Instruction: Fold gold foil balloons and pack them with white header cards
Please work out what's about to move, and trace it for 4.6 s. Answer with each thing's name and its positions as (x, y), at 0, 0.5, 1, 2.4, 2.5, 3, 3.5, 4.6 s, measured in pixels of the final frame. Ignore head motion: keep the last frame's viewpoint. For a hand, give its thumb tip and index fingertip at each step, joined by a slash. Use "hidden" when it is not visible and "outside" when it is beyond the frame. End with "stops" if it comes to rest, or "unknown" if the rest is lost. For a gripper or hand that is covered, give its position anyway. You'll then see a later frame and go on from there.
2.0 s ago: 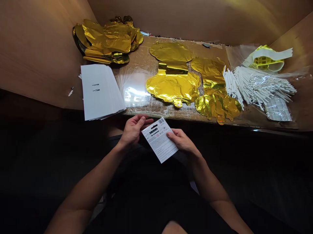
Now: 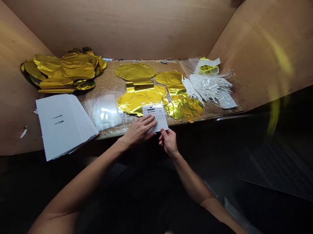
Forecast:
white printed header card: (156, 117) (156, 115) (156, 108) (185, 48) (194, 52) (191, 64) stops
gold foil balloon: (179, 96) (179, 96) (179, 96) (179, 96) (176, 95) (176, 101) (168, 90) (170, 110)
clear plastic bag: (156, 117) (157, 116) (157, 110) (185, 48) (194, 52) (191, 64) stops
left hand: (156, 135)/(159, 123) (158, 127)/(159, 121) (155, 119)/(157, 116) (144, 122)/(146, 121) (143, 123)/(146, 122) (169, 130)/(175, 116) (179, 111)/(175, 99) (172, 127)/(176, 117)
right hand: (161, 128)/(161, 132) (161, 130)/(161, 136) (157, 126)/(154, 129) (184, 75)/(184, 78) (176, 95)/(177, 94) (193, 121)/(190, 126) (171, 70)/(166, 70) (181, 116)/(182, 115)

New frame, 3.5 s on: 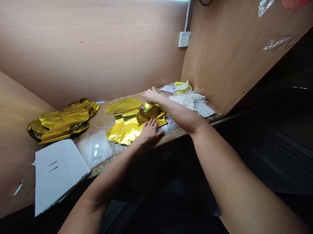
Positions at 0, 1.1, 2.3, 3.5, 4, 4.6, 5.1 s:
white printed header card: hidden hidden (65, 165) (60, 170) (33, 162) (128, 169) (133, 150)
gold foil balloon: (152, 114) (157, 131) (147, 170) (127, 166) (95, 171) hidden hidden
left hand: (165, 131)/(160, 120) (162, 146)/(164, 136) (137, 159)/(139, 162) (60, 171)/(43, 179) (43, 179)/(41, 184) (124, 163)/(126, 164) (131, 146)/(128, 143)
right hand: (149, 100)/(145, 100) (168, 134)/(169, 133) (148, 152)/(148, 155) (131, 163)/(135, 164) (104, 168)/(111, 168) (133, 159)/(136, 160) (152, 121)/(155, 123)

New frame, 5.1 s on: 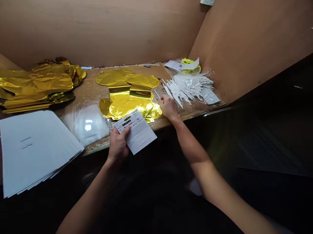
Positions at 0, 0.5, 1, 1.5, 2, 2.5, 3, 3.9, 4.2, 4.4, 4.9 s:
white printed header card: (136, 131) (126, 137) (126, 147) (127, 150) (128, 159) (115, 170) (125, 172) (132, 161) (130, 161) (128, 163) (132, 153)
clear plastic bag: hidden hidden hidden (89, 121) (77, 129) (81, 143) (108, 144) (123, 140) (121, 140) (123, 144) (130, 140)
left hand: (131, 126)/(127, 123) (121, 129)/(119, 124) (126, 137)/(123, 134) (82, 126)/(70, 128) (40, 110)/(47, 119) (101, 140)/(104, 141) (111, 145)/(117, 144) (126, 150)/(122, 141) (126, 150)/(122, 145) (125, 148)/(121, 143) (132, 145)/(134, 141)
right hand: (155, 101)/(157, 104) (137, 129)/(145, 133) (140, 135)/(132, 139) (137, 139)/(133, 139) (134, 146)/(133, 141) (120, 151)/(125, 145) (134, 153)/(133, 154) (141, 149)/(143, 153) (141, 149)/(141, 150) (139, 150)/(138, 146) (144, 142)/(144, 137)

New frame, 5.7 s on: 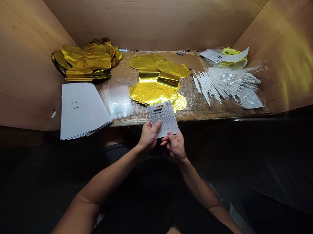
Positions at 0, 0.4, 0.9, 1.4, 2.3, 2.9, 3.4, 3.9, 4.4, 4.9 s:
white printed header card: (163, 120) (163, 120) (163, 115) (161, 103) (161, 108) (161, 102) (162, 103) (161, 110) (188, 54) (206, 53)
clear plastic bag: (163, 118) (163, 120) (163, 115) (162, 105) (162, 111) (161, 104) (162, 105) (161, 110) (188, 54) (206, 53)
left hand: (162, 119)/(161, 117) (163, 123)/(160, 119) (165, 130)/(168, 118) (160, 111)/(164, 111) (156, 116)/(159, 117) (157, 111)/(159, 111) (155, 112)/(158, 114) (159, 121)/(157, 120) (149, 90)/(148, 88) (168, 74)/(160, 69)
right hand: (168, 131)/(169, 130) (169, 127)/(166, 136) (167, 126)/(167, 133) (164, 120)/(160, 120) (173, 129)/(174, 129) (158, 119)/(157, 121) (169, 127)/(170, 130) (168, 118)/(171, 120) (191, 67)/(192, 72) unknown

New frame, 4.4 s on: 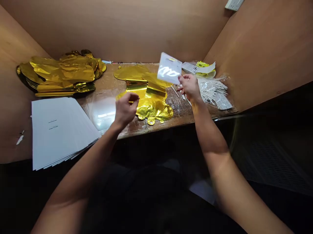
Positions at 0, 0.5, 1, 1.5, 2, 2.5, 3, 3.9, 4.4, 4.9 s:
white printed header card: (170, 68) (185, 68) stops
white printed header card: (60, 131) (60, 131) (60, 131) (60, 131) (60, 131) (60, 131) (60, 131) (60, 131) (60, 131) (67, 125)
gold foil balloon: (155, 95) (155, 98) (156, 80) (158, 93) (144, 112) (144, 119) (137, 132) (140, 136) (139, 148) (130, 147)
clear plastic bag: (170, 68) (185, 68) stops
left hand: (140, 103)/(139, 101) (156, 87)/(148, 82) (151, 60)/(150, 60) (147, 94)/(150, 95) (141, 128)/(143, 128) (139, 135)/(144, 132) (141, 138)/(143, 137) (143, 144)/(139, 136) (128, 142)/(135, 139) (49, 134)/(35, 135)

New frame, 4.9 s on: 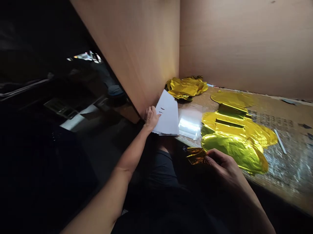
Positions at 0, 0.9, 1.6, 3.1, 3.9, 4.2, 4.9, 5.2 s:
white printed header card: (166, 114) (225, 173) (218, 148) (218, 167) (206, 159) (208, 162) (214, 162) (226, 158)
clear plastic bag: hidden hidden hidden (188, 112) (195, 129) (202, 137) (210, 150) (221, 154)
left hand: (159, 114)/(155, 112) (208, 156)/(204, 154) (214, 140)/(211, 135) (183, 105)/(180, 107) (196, 129)/(198, 134) (204, 143)/(205, 139) (210, 145)/(207, 139) (226, 166)/(223, 164)

